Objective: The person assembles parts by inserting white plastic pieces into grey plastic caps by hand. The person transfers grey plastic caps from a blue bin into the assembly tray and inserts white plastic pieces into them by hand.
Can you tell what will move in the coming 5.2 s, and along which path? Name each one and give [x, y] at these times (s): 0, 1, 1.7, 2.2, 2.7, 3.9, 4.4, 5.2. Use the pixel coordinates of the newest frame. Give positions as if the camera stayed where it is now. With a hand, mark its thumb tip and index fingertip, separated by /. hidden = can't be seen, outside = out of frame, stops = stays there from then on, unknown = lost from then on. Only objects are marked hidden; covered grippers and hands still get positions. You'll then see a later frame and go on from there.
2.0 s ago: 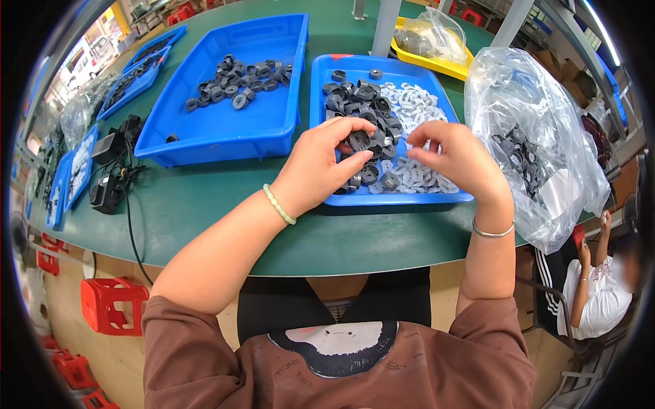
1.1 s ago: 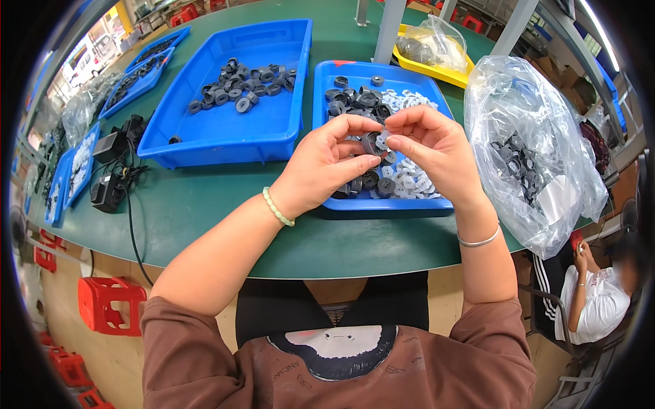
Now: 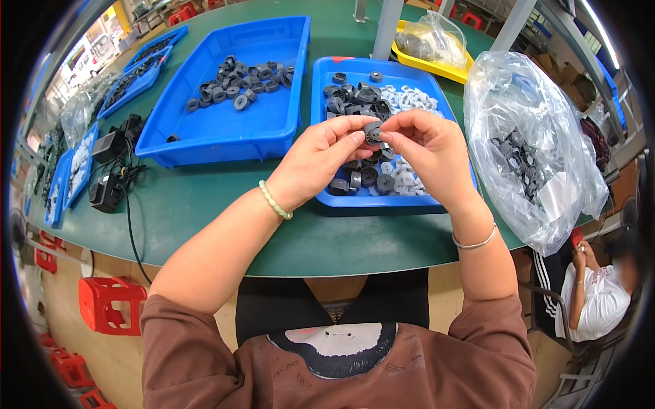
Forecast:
grey plastic cap: [374, 133] [364, 137] [373, 140] [377, 132] [528, 120] hidden hidden hidden
grey plastic cap: hidden hidden hidden hidden hidden [345, 137] [356, 129] [362, 132]
left hand: [363, 133]/[377, 122] [367, 135]/[374, 123] [363, 140]/[373, 121] [364, 138]/[369, 125] [357, 163]/[358, 144] [353, 138]/[351, 130] [357, 137]/[362, 117] [364, 145]/[367, 117]
right hand: [388, 136]/[386, 130] [385, 136]/[378, 124] [376, 149]/[387, 130] [378, 145]/[386, 129] [525, 120]/[526, 110] [381, 140]/[379, 132] [378, 133]/[377, 127] [374, 134]/[377, 132]

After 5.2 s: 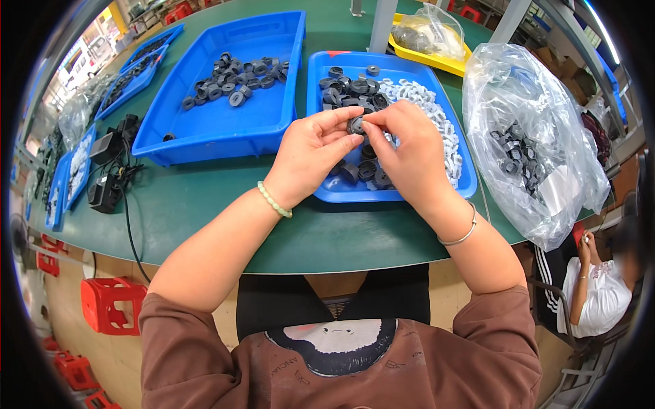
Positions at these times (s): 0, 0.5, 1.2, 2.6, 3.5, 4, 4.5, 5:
grey plastic cap: [357, 126] [359, 127] [355, 121] [363, 128] [372, 126] [383, 127] hidden hidden
left hand: [359, 139]/[362, 110] [359, 141]/[364, 112] [355, 126]/[360, 106] [353, 136]/[363, 116] [358, 126]/[366, 113] [361, 126]/[372, 118] [374, 187]/[385, 173] [370, 186]/[378, 171]
right hand: [370, 128]/[373, 126] [370, 126]/[373, 124] [375, 132]/[372, 114] [367, 139]/[374, 124] [376, 132]/[374, 116] [383, 133]/[383, 117] [442, 141]/[437, 125] [407, 151]/[401, 141]

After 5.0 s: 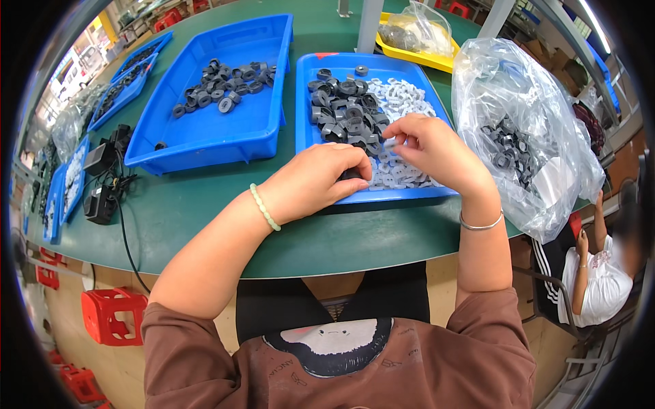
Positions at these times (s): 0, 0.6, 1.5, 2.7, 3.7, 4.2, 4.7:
grey plastic cap: [351, 175] [346, 126] [357, 134] [353, 129] [355, 135] [352, 132] [360, 127]
white plastic insert: [390, 142] [367, 128] [364, 134] hidden hidden hidden [360, 128]
left hand: [362, 187]/[369, 171] [352, 133]/[356, 110] [355, 150]/[360, 124] [354, 140]/[356, 114] [350, 135]/[356, 121] [351, 136]/[352, 123] [343, 124]/[356, 112]
right hand: [398, 150]/[392, 141] [376, 125]/[366, 119] [372, 131]/[367, 123] [361, 128]/[368, 125] [362, 139]/[364, 129] [357, 141]/[364, 128] [370, 128]/[370, 117]

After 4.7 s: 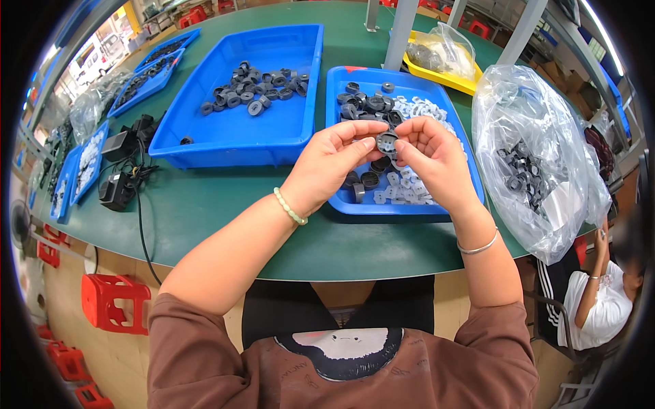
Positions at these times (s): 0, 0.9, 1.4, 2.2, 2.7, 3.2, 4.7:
grey plastic cap: [387, 143] [398, 146] [397, 149] [406, 155] [403, 147] [393, 146] hidden
left hand: [373, 139]/[384, 129] [391, 154]/[397, 138] [392, 158]/[391, 143] [396, 162]/[402, 143] [390, 154]/[395, 138] [388, 156]/[386, 126] [372, 189]/[374, 168]
right hand: [396, 145]/[397, 135] [403, 147]/[404, 140] [407, 156]/[402, 142] [408, 170]/[418, 154] [409, 156]/[415, 146] [406, 152]/[403, 137] [490, 144]/[488, 128]

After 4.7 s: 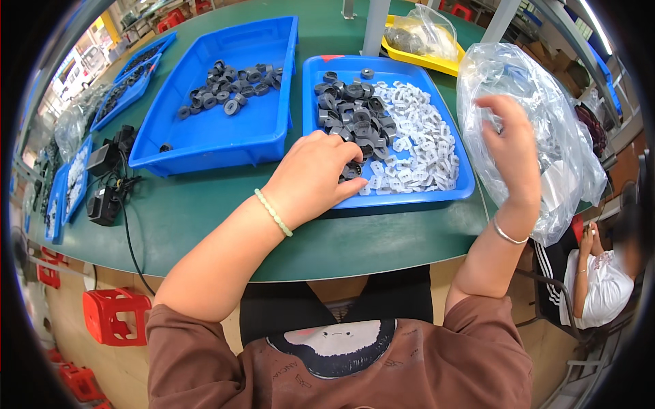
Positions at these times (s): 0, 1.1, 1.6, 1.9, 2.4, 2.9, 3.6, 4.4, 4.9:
grey plastic cap: [352, 169] [361, 143] [360, 142] [360, 141] [361, 135] [356, 136] [369, 133] [368, 139] hidden
white plastic insert: hidden [374, 134] [364, 141] [361, 141] [363, 136] hidden hidden hidden hidden
left hand: [358, 179]/[358, 158] [365, 160]/[368, 129] [359, 154]/[364, 128] [360, 156]/[364, 128] [358, 135]/[362, 115] [359, 141]/[363, 123] [361, 140]/[367, 115] [355, 139]/[363, 123] [360, 165]/[368, 146]
right hand: [481, 125]/[478, 109] [382, 134]/[377, 123] [372, 138]/[373, 141] [369, 136]/[368, 142] [373, 132]/[371, 132] [372, 136]/[369, 133] [372, 137]/[373, 135] [374, 148]/[380, 130] [522, 126]/[520, 108]

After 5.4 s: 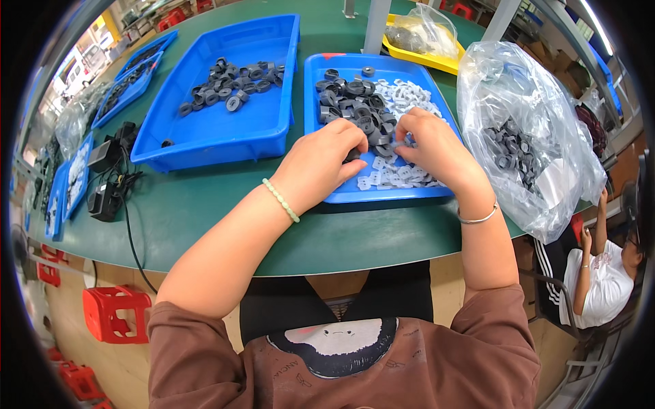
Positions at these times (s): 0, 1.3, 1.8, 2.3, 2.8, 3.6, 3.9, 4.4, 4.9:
grey plastic cap: [352, 154] [358, 127] [361, 130] [362, 128] [355, 127] [365, 134] [361, 134] stops
white plastic insert: [402, 143] [370, 126] [365, 129] [363, 125] hidden hidden hidden hidden hidden
left hand: [358, 164]/[360, 148] [361, 142]/[363, 115] [364, 144]/[369, 117] [360, 136]/[366, 116] [355, 127]/[361, 114] [357, 141]/[366, 121] [358, 143]/[365, 122] [358, 137]/[362, 122] [351, 129]/[367, 113]
right hand: [402, 147]/[403, 136] [378, 127]/[381, 129] [372, 127]/[371, 131] [370, 128]/[373, 131] [376, 123]/[372, 125] [371, 137]/[375, 132] [369, 140]/[375, 134] [366, 139]/[372, 134] [363, 144]/[377, 127]

